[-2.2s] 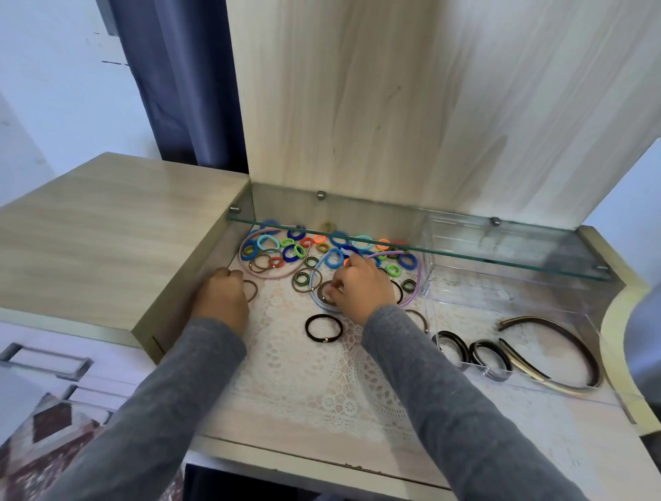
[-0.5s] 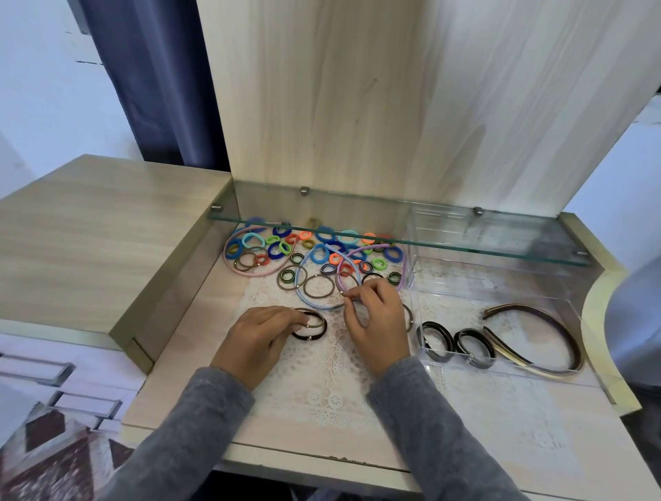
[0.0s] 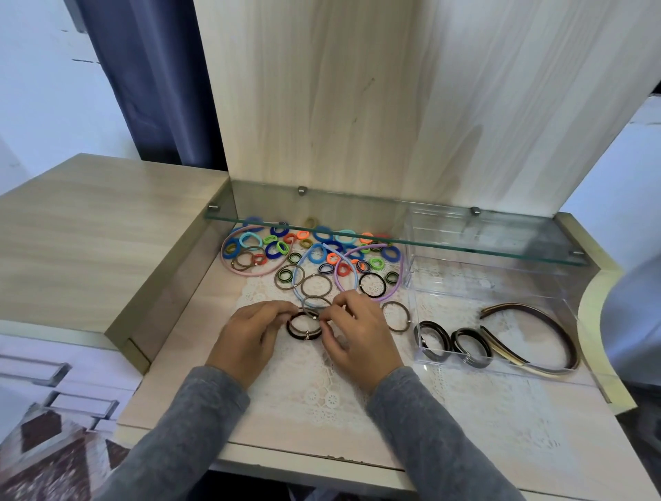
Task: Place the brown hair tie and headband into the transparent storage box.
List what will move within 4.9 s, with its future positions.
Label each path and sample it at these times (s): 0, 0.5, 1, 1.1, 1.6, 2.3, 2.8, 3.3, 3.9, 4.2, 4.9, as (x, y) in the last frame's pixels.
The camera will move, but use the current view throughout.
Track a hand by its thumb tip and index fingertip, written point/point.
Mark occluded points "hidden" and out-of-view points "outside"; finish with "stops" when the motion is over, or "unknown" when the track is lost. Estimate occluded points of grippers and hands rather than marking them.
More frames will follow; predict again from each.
dark hair tie bunch with gold beads: (305, 325) (301, 323) (306, 324) (306, 324) (306, 324) (306, 324) (306, 323) (302, 328) (323, 304) (326, 302) (335, 299)
brown hair tie with gold bead: (289, 277) (289, 277) (292, 276) (291, 276) (305, 315) (307, 320) hidden hidden hidden hidden hidden
small dark green hair tie: (285, 276) (285, 276) (285, 276) (285, 276) (298, 296) stops
left hand: (286, 313)/(292, 307) (274, 290)/(275, 278) (287, 291)/(284, 285) (285, 290)/(283, 285) (284, 320)/(291, 317) (290, 327)/(294, 324) (266, 308)/(268, 291) (261, 318)/(275, 301) (290, 311)/(308, 305) (297, 292)/(318, 296) (315, 297)/(335, 300)
right hand: (325, 319)/(325, 314) (314, 335)/(315, 330) (349, 311)/(345, 304) (349, 311)/(345, 304) (349, 314)/(348, 306) (348, 314)/(346, 306) (321, 338)/(314, 319) (316, 348)/(317, 339) (322, 318)/(327, 318) (325, 316)/(328, 318) (331, 309)/(335, 310)

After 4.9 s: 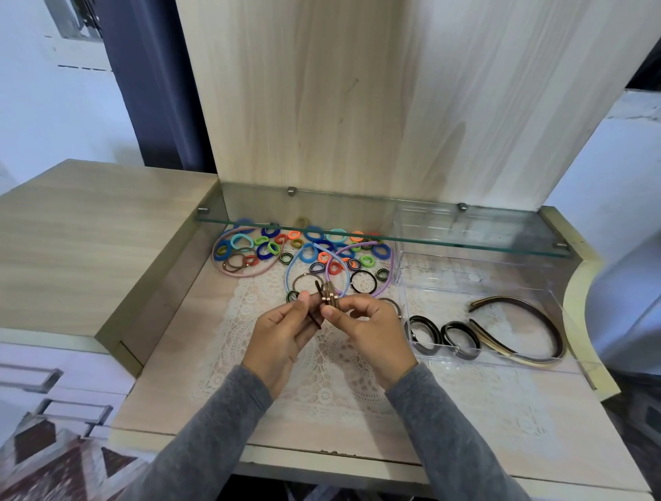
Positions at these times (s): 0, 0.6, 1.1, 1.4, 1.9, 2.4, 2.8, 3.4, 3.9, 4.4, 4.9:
dark hair tie bunch with gold beads: (325, 296) (316, 302) (312, 309) (311, 312) (313, 313) (314, 320) (318, 300) (397, 296) (427, 296) (425, 297) (422, 300)
left hand: (306, 295)/(325, 297) (305, 298)/(321, 292) (306, 293)/(328, 297) (305, 293)/(327, 295) (311, 296)/(330, 295) (312, 296)/(330, 294) (310, 274)/(335, 278) (390, 286)/(384, 296) (420, 285)/(411, 287) (425, 280)/(415, 281) (411, 283)/(415, 285)
right hand: (322, 306)/(326, 308) (311, 314)/(314, 313) (307, 322)/(309, 319) (307, 319)/(308, 316) (310, 318)/(309, 316) (315, 313)/(311, 313) (315, 324)/(312, 314) (415, 322)/(410, 313) (450, 323)/(444, 316) (443, 324)/(437, 316) (430, 301)/(419, 299)

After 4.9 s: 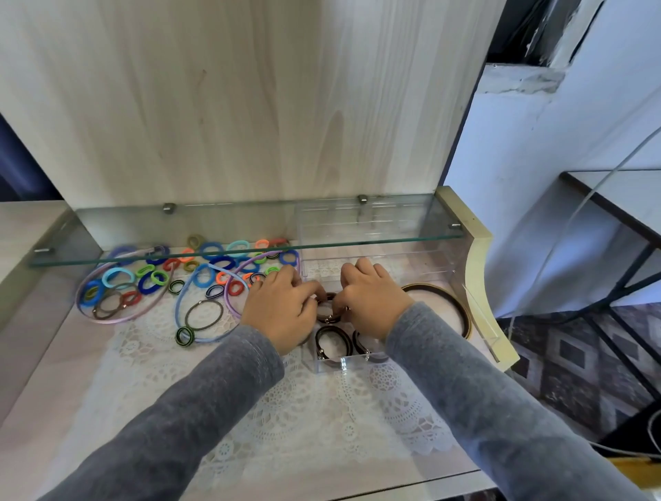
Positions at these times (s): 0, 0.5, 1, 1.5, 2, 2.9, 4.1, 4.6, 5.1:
left hand: (311, 294)/(321, 293) (305, 302)/(316, 296) (317, 306)/(327, 300) (315, 309)/(322, 301) (313, 303)/(318, 297) (320, 305)/(324, 302) (318, 303)/(323, 296) (301, 304)/(310, 290) (297, 311)/(303, 293)
right hand: (336, 308)/(327, 307) (359, 301)/(334, 293) (357, 289)/(350, 293) (349, 294)/(340, 301) (357, 292)/(346, 299) (353, 291)/(345, 294) (355, 291)/(347, 294) (349, 294)/(328, 297) (321, 298)/(319, 293)

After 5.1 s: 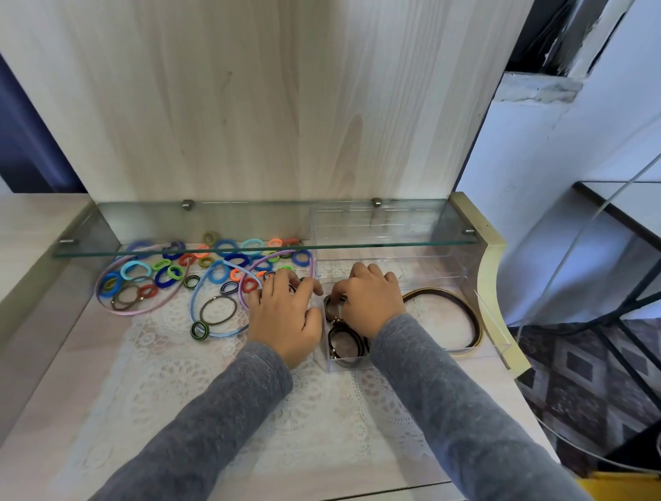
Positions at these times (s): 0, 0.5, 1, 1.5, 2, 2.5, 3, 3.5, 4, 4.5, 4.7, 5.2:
brown hair tie with gold bead: hidden hidden hidden hidden hidden (308, 325) (308, 325) (286, 335) (265, 345) (262, 354) (253, 355) (244, 329)
brown hair tie with gold bead: (218, 310) (218, 310) (218, 310) (218, 310) (218, 310) (218, 310) (218, 310) (218, 310) (218, 310) (218, 310) (216, 309) (204, 352)
left hand: (311, 309)/(316, 293) (315, 310)/(322, 294) (307, 314)/(319, 284) (316, 313)/(327, 297) (328, 304)/(326, 301) (295, 326)/(299, 299) (211, 339)/(212, 321) (205, 294)/(201, 290) (208, 300)/(197, 294) (199, 296)/(193, 289) (196, 285)/(197, 281) (185, 364)/(192, 359)
right hand: (333, 298)/(331, 293) (375, 291)/(359, 292) (367, 299)/(356, 300) (381, 301)/(361, 302) (368, 299)/(359, 302) (365, 298)/(351, 290) (274, 361)/(279, 337) (254, 367)/(256, 356) (286, 337)/(285, 327) (289, 338)/(276, 318) (274, 337)/(266, 332) (257, 329)/(262, 316)

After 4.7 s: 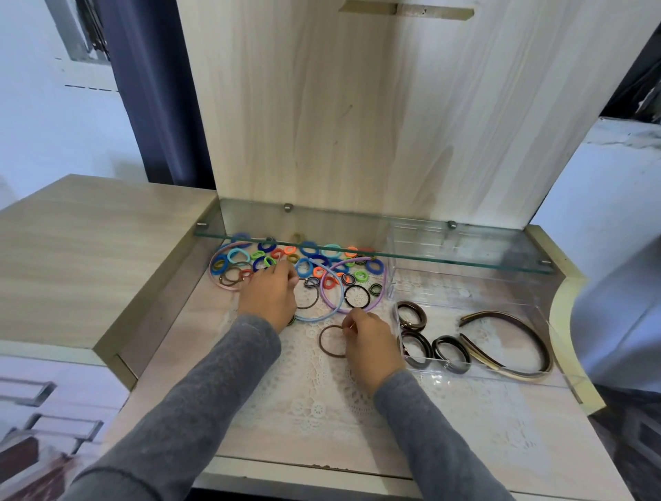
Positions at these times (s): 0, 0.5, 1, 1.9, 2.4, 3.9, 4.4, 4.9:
brown hair tie with gold bead: (333, 341) (333, 314) (287, 355) stops
brown hair tie with gold bead: (305, 296) (298, 328) (287, 341) hidden hidden hidden hidden hidden
left hand: (292, 273)/(292, 270) (286, 334)/(287, 332) (264, 350)/(270, 348) (231, 274)/(225, 272) (236, 267)/(232, 276) (275, 355)/(279, 354) (230, 289)/(232, 283) (245, 269)/(234, 273)
right hand: (352, 329)/(344, 324) (344, 317)/(351, 306) (300, 354)/(298, 345) (354, 292)/(354, 286) (355, 293)/(354, 289) (331, 337)/(331, 327) stops

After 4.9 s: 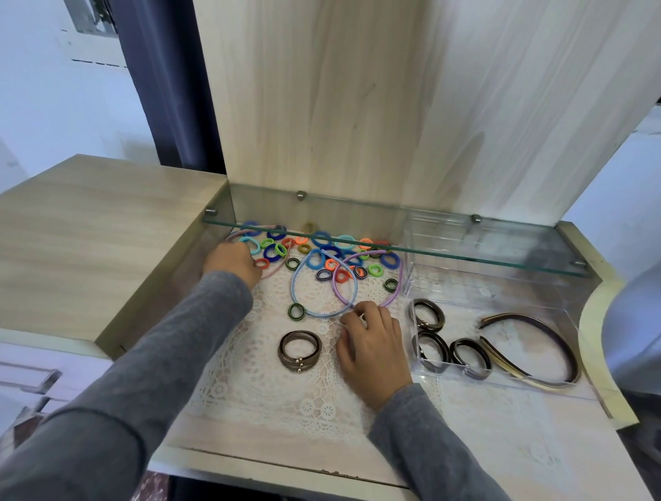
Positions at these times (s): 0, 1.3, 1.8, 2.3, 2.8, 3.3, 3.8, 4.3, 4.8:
brown hair tie with gold bead: (299, 350) (299, 350) (300, 351) (299, 354) (322, 337) (336, 323) (341, 322) stops
left hand: (256, 259)/(245, 263) (297, 329)/(297, 319) (264, 320)/(259, 299) (260, 323)/(259, 302) (271, 326)/(285, 314) (305, 317)/(305, 317) (324, 304)/(347, 305) (326, 309)/(344, 303) (330, 308)/(346, 305)
right hand: (347, 334)/(347, 327) (348, 338)/(347, 329) (319, 367)/(309, 348) (320, 375)/(314, 365) (327, 349)/(330, 345) (340, 328)/(346, 331) (336, 333)/(340, 336) (334, 333)/(338, 338) (334, 332)/(339, 342)

